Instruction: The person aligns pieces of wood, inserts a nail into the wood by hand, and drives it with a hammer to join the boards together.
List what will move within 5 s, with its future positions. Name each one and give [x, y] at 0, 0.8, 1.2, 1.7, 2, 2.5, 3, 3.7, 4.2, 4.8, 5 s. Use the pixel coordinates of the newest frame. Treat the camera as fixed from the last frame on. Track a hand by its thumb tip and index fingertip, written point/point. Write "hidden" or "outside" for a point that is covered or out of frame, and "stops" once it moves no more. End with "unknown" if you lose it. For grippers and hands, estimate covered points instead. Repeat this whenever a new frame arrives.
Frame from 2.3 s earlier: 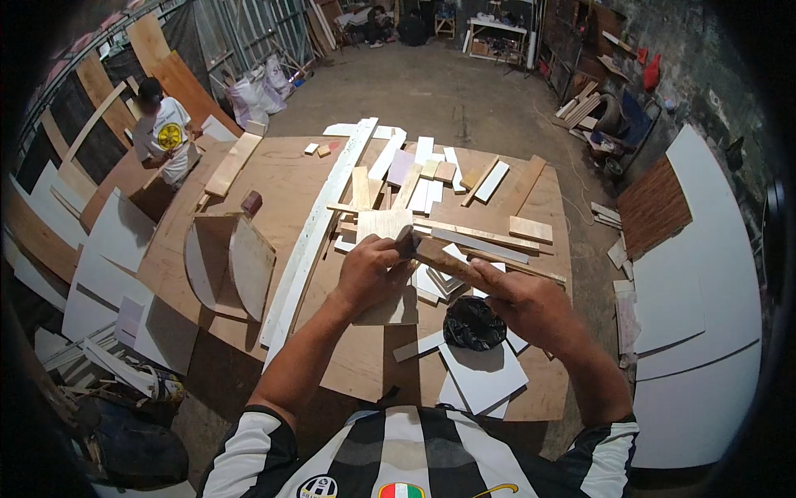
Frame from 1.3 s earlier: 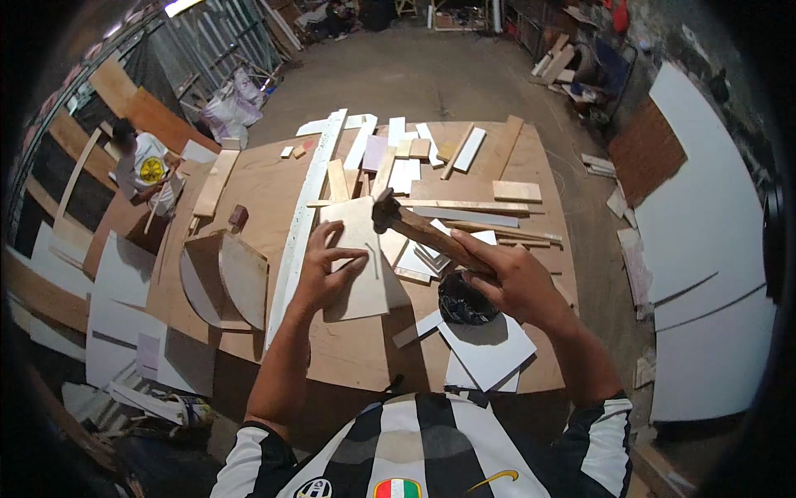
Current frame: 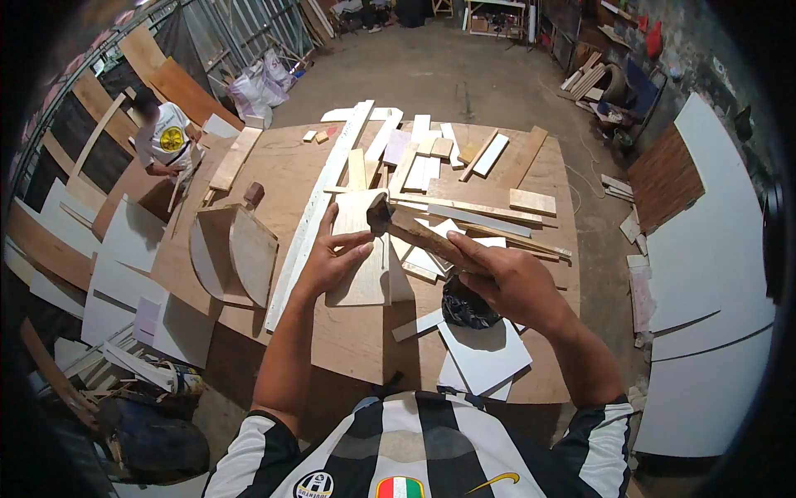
wooden-handled claw hammer: [423, 238] [414, 231] [410, 234] [408, 217] [419, 230] [406, 218] [361, 190] [360, 207] [415, 231] [403, 225] [412, 222]
right hand: [468, 281]/[452, 233] [465, 272]/[444, 227] [465, 280]/[440, 235] [461, 266]/[438, 219] [473, 276]/[447, 234] [458, 264]/[436, 215] [379, 241]/[382, 230] [373, 248]/[386, 237] [451, 264]/[432, 218] [445, 262]/[424, 212] [454, 262]/[432, 219]

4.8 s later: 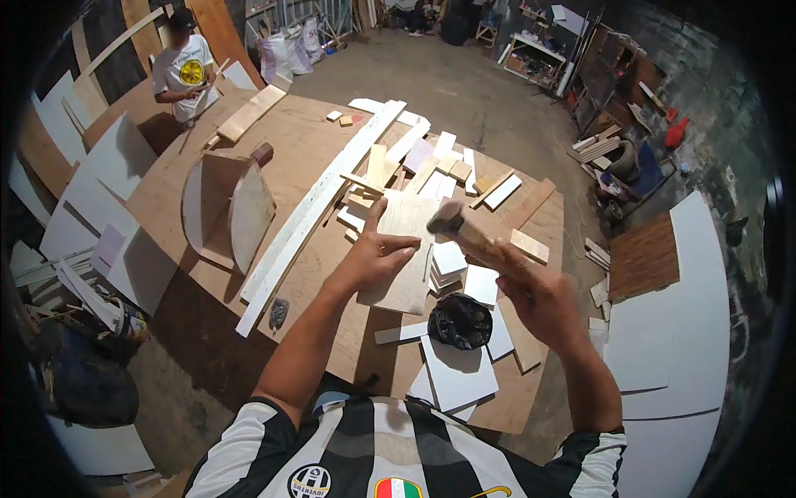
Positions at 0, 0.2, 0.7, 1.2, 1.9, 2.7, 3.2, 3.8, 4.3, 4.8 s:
wooden-handled claw hammer: [475, 242] [478, 240] [471, 227] [466, 234] [486, 218] [470, 210] [463, 241] [474, 206] [465, 247] [468, 221]
right hand: [500, 284]/[502, 236] [503, 286]/[499, 243] [503, 275]/[500, 226] [501, 280]/[489, 233] [504, 266]/[505, 224] [499, 257]/[493, 213] [499, 276]/[491, 237] [497, 266]/[495, 215] [492, 285]/[488, 243] [497, 272]/[491, 222]

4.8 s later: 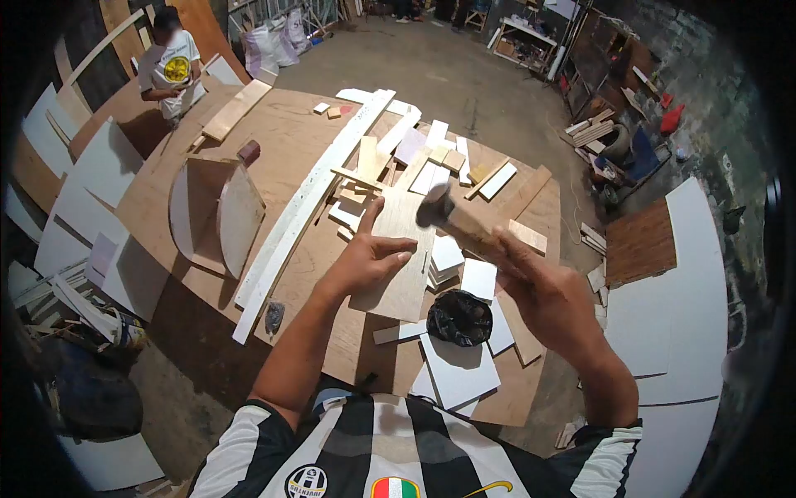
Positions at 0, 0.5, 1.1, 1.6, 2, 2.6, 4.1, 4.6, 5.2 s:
wooden-handled claw hammer: [470, 232] [474, 232] [466, 258] [472, 246] [467, 251] [464, 264] [420, 375] stops
short plywood board with one white face: [394, 254] [394, 254] [397, 254] [395, 253] [396, 253] [396, 249] [383, 252] [385, 262] [376, 253]
left hand: [406, 259]/[411, 242] [404, 257]/[409, 242] [404, 255]/[409, 241] [405, 255]/[409, 239] [406, 256]/[413, 243] [408, 251]/[410, 235] [381, 243]/[385, 225] [380, 245]/[387, 229] [367, 239]/[375, 227]
right hand: [502, 285]/[496, 232] [496, 287]/[501, 234] [491, 299]/[488, 258] [494, 294]/[497, 245] [488, 303]/[489, 256] [487, 302]/[489, 261] [415, 347]/[423, 337] [402, 285]/[412, 275] [396, 291]/[409, 284]

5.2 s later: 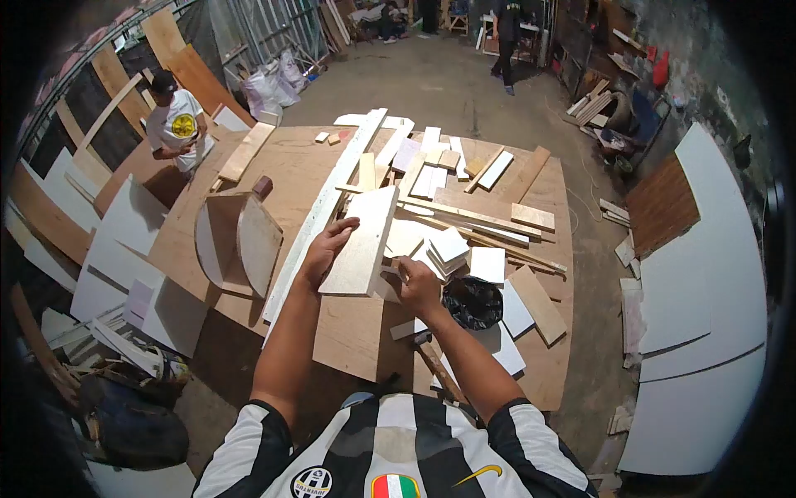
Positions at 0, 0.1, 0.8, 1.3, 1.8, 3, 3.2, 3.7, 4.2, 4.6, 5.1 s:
short plywood board with one white face: [362, 242] [355, 241] [362, 262] [390, 297] [397, 333] [413, 321] [409, 323] [394, 295] stops
long white board: [388, 276] [385, 277] [411, 274] [426, 298] [393, 324] stops
left hand: [350, 229]/[359, 220] [345, 230]/[354, 221] [351, 257]/[360, 249] [386, 285]/[384, 281] [391, 321]/[402, 330] [390, 338]/[401, 317] [388, 328]/[392, 316] [372, 295]/[373, 289] [370, 303]/[373, 299] [373, 310]/[370, 296] [462, 301]/[456, 296]
right hand: [383, 273]/[396, 266] [383, 273]/[397, 267] [434, 253]/[443, 255] [443, 300]/[441, 304] [425, 335]/[421, 341] [405, 309]/[409, 315] [421, 305]/[424, 309] [475, 301]/[477, 303] [472, 303]/[476, 301] [474, 302]/[477, 301] [480, 310]/[484, 309]

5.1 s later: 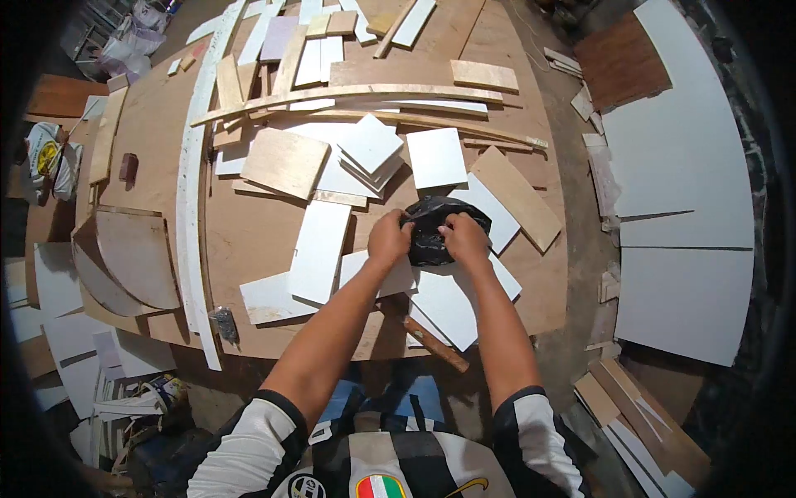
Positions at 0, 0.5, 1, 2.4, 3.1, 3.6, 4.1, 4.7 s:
wooden-handled claw hammer: [423, 335] [423, 335] [423, 335] [423, 335] [423, 335] [408, 332] [354, 303] [297, 281]
short plywood board with one white face: [320, 251] [320, 251] [320, 251] [329, 254] [296, 269] [293, 272] [286, 271] [270, 277]
black plastic bag of nails: [442, 229] [450, 242] stops
few loose steel nails: hidden [465, 246] [461, 250] [361, 257] [371, 235] stops
left hand: [413, 223]/[403, 216] [425, 221]/[424, 223] [406, 246]/[398, 233] [323, 274]/[319, 275] [291, 301]/[282, 287] [269, 292]/[272, 285] [269, 282]/[269, 280] [260, 287]/[259, 285]
right hand: [442, 229]/[447, 225] [463, 237]/[460, 241] [463, 237]/[461, 240] [360, 256]/[361, 256] [382, 275]/[396, 266] [406, 345]/[417, 330] [346, 327]/[352, 306] [300, 307]/[300, 272]

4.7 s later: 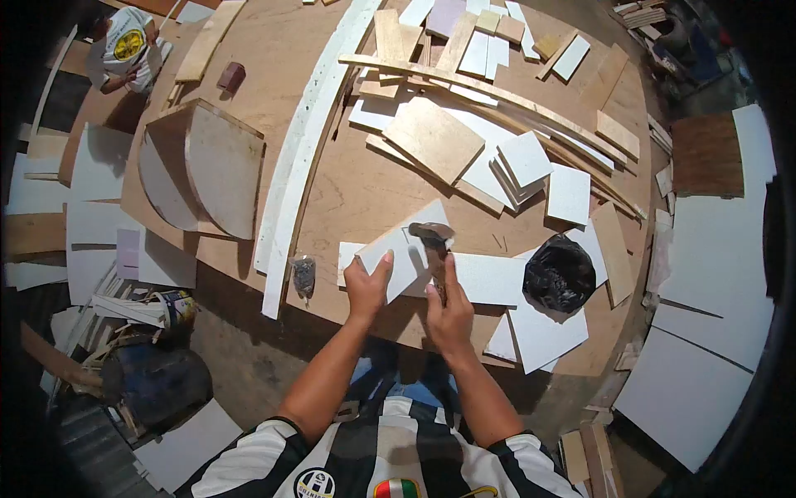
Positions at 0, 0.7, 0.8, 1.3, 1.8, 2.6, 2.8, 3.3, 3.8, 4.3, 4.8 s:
wooden-handled claw hammer: [437, 264] [439, 272] [466, 271] [445, 270] [458, 268] [463, 268] [440, 265] [446, 290] [447, 324] stops
short plywood board with one white face: [403, 249] [413, 252] [410, 247] [426, 257] [411, 255] [407, 244] [413, 249] [398, 229] [415, 244] [395, 233] [395, 234]
left hand: [388, 255]/[382, 253] [398, 257]/[391, 258] [395, 254]/[388, 254] [401, 257]/[394, 254] [394, 262]/[389, 256] [391, 258]/[384, 245] [396, 263]/[389, 250] [387, 267]/[384, 243] [404, 282]/[404, 256] [372, 250]/[366, 243] [365, 248]/[360, 238]
right hand: [431, 290]/[450, 257] [433, 301]/[454, 270] [453, 299]/[479, 272] [441, 297]/[463, 268] [448, 297]/[471, 268] [453, 297]/[479, 265] [436, 297]/[458, 264] [436, 310]/[460, 288] [449, 334]/[450, 316] [447, 337]/[446, 317] [440, 321]/[455, 308]

